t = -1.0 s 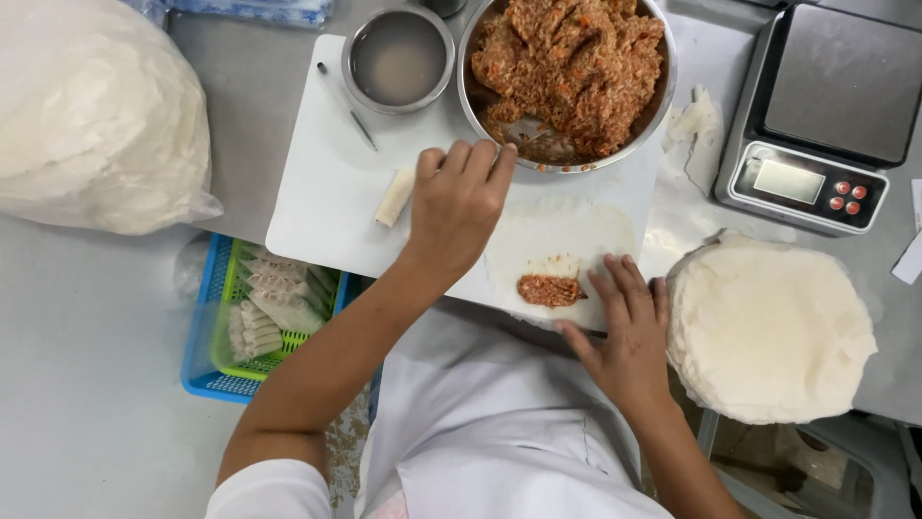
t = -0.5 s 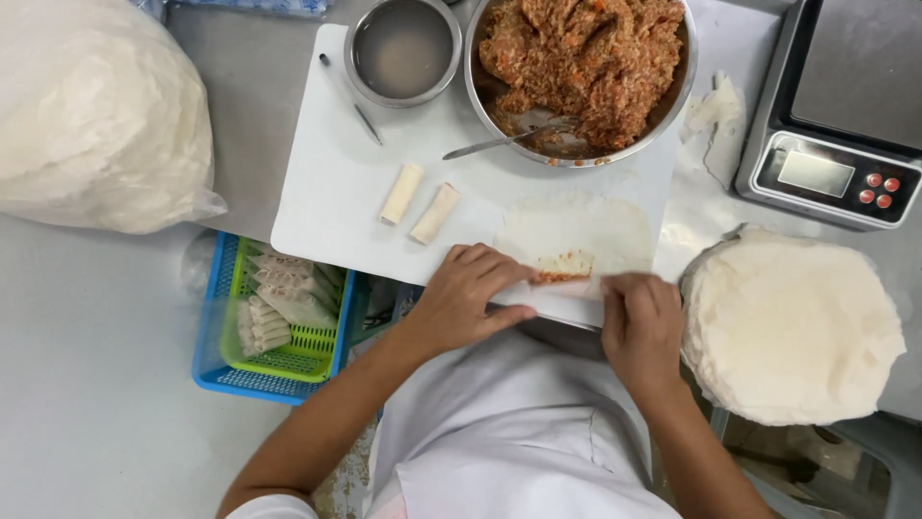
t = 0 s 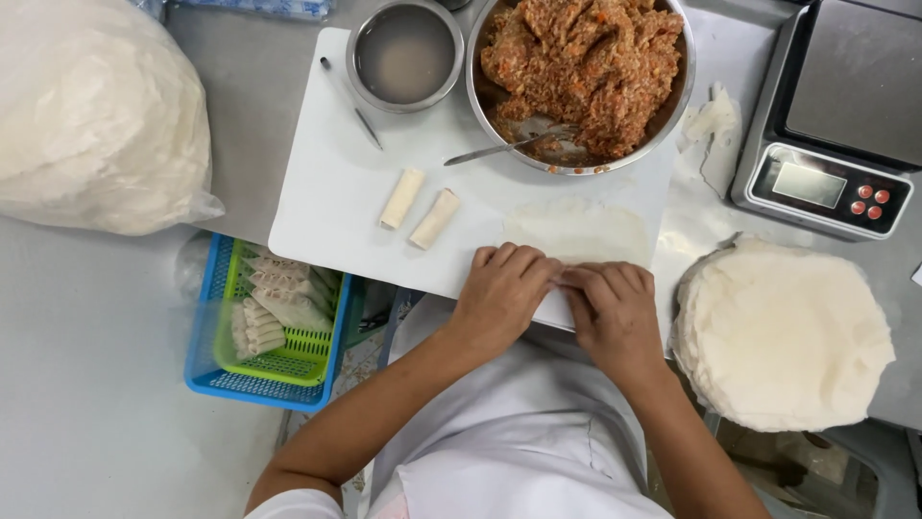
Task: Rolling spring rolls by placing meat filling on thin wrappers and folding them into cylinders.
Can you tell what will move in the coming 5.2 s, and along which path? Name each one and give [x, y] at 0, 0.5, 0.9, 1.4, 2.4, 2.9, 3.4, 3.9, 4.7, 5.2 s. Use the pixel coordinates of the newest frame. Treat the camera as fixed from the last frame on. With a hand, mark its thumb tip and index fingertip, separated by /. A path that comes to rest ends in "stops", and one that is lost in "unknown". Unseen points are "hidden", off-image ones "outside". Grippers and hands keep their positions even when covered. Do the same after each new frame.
thin spring roll wrapper with meat filling: [573, 252] [585, 248] [592, 251] [575, 248] [580, 267] [583, 270] [580, 272] [586, 265] [600, 254] [594, 243]
left hand: [553, 278]/[556, 265] [559, 270]/[558, 270] [558, 280]/[562, 274] [548, 262]/[556, 255] [521, 215]/[543, 210] [564, 243]/[610, 224] [550, 247]/[589, 229] [578, 280]/[577, 272] [588, 257]/[582, 261] [579, 250]/[580, 234]
right hand: [571, 285]/[563, 271] [579, 287]/[559, 275] [622, 294]/[619, 285] [567, 291]/[562, 270] [565, 316]/[564, 290] [556, 313]/[566, 285] [574, 319]/[585, 284] [596, 284]/[600, 275] [605, 255]/[608, 257] [602, 261]/[606, 247]

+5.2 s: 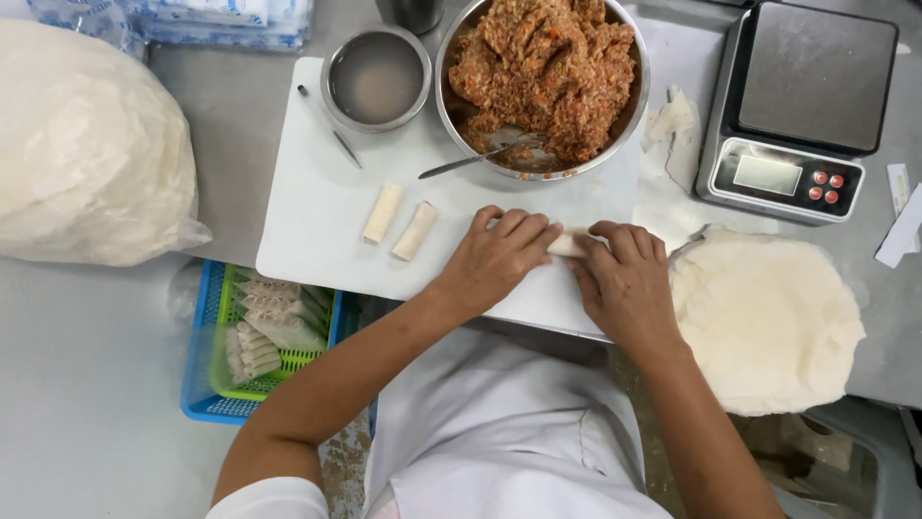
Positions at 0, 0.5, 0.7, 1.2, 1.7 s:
thin spring roll wrapper with meat filling: [568, 244] [574, 228] [574, 222] [549, 268] [533, 309]
left hand: [553, 251]/[553, 235] [556, 221]/[558, 219] [557, 229]/[563, 215] [531, 277]/[537, 259] [515, 305]/[518, 294]
right hand: [578, 261]/[580, 247] [593, 229]/[587, 225] [586, 238]/[586, 219] [564, 287]/[559, 267] [554, 317]/[547, 295]

